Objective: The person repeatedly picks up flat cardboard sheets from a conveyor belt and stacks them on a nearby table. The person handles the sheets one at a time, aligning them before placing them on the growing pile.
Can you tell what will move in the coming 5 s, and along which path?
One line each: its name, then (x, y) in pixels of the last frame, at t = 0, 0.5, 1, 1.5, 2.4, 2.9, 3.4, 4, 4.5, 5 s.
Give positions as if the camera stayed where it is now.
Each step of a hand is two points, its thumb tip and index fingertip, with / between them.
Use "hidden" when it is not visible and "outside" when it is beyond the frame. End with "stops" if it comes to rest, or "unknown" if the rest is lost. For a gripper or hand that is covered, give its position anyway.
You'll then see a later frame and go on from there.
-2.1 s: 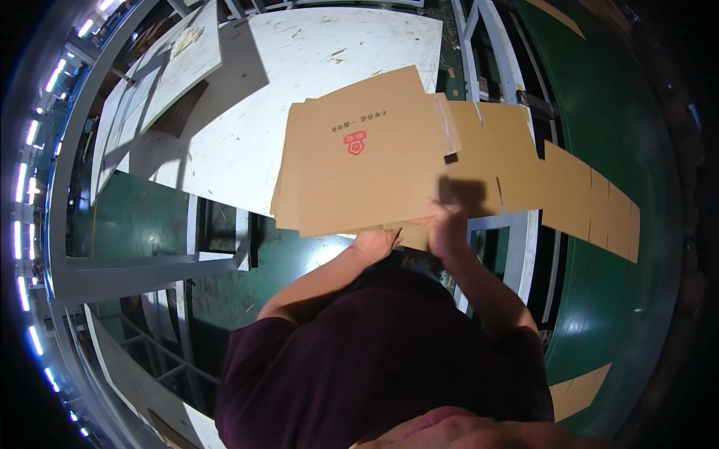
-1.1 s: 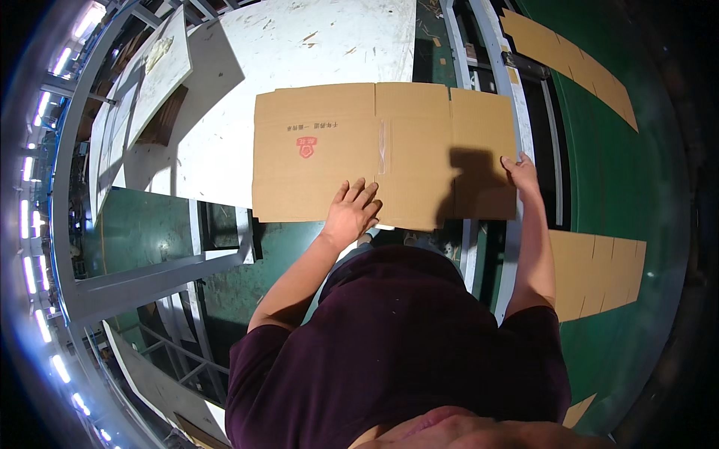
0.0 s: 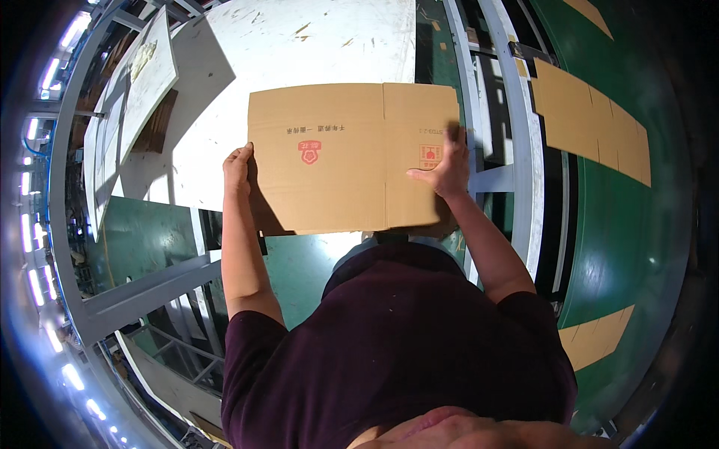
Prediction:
flat cardboard sheet with red logo: (354, 157) (355, 156) (355, 158) (315, 148) (315, 148) (315, 148) hidden hidden hidden hidden
flat cardboard sheet with red logo: (595, 337) (595, 337) (595, 337) (595, 337) (585, 162) (526, 186) (353, 218) (378, 206) (351, 199) (350, 178)
left hand: (251, 144)/(251, 154) (311, 177)/(304, 160) (384, 230)/(387, 208) (370, 219)/(371, 200) (367, 223)/(372, 202) (381, 226)/(383, 205) (341, 275)/(342, 266) (381, 240)/(381, 222) (382, 237)/(381, 219) (372, 232)/(361, 193)
right hand: (412, 173)/(448, 128) (412, 172)/(447, 128) (419, 163)/(454, 131) (481, 195)/(499, 182) (549, 189)/(549, 187) (465, 178)/(460, 170) (344, 232)/(336, 231) (480, 197)/(488, 187) (417, 199)/(421, 174) (437, 160)/(446, 141)

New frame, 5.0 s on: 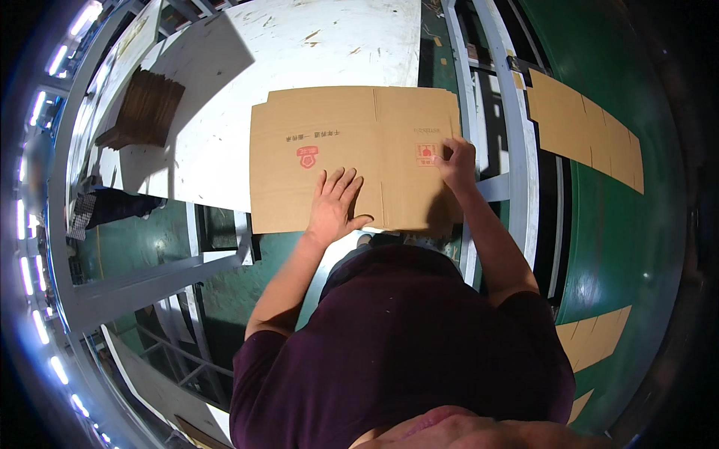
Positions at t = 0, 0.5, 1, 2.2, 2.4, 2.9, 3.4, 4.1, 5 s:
flat cardboard sheet with red logo: (584, 129) (584, 129) (584, 129) (550, 103) (539, 83) (384, 172) (381, 181) (363, 174) (356, 162)
left hand: (374, 221)/(365, 182) (379, 223)/(388, 198) (376, 226)/(382, 200) (374, 239)/(372, 203) (379, 235)/(378, 201) (379, 248)/(381, 230) (377, 237)/(382, 221) (379, 242)/(382, 224) (250, 146)/(247, 148)
right hand: (437, 156)/(446, 138) (453, 149)/(455, 148) (476, 146)/(483, 144) (554, 133)/(550, 128) (552, 134)/(546, 124) (387, 215)/(368, 212) (371, 261)/(366, 257) (412, 198)/(411, 183) (403, 196)/(417, 156)

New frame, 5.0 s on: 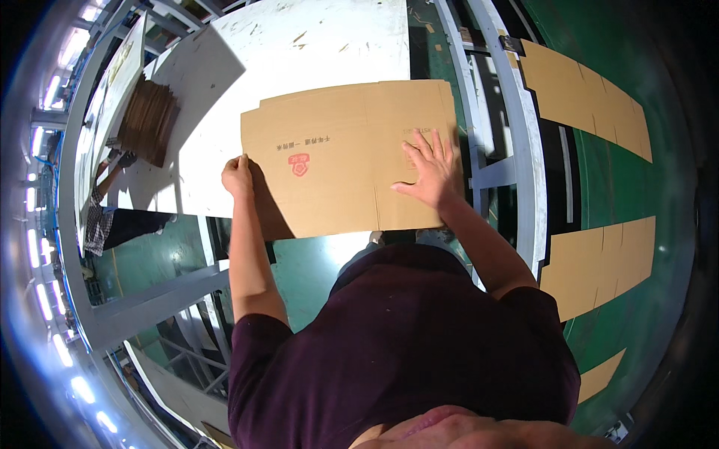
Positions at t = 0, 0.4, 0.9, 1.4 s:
flat cardboard sheet with red logo: (584, 99) (584, 99) (589, 94) (556, 111)
left hand: (247, 154)/(245, 156) (376, 219)/(377, 202) (368, 226)/(370, 209) (370, 221)/(371, 204)
right hand: (398, 186)/(408, 145) (480, 131)/(491, 114) (556, 98)/(563, 94) (559, 136)/(557, 132)

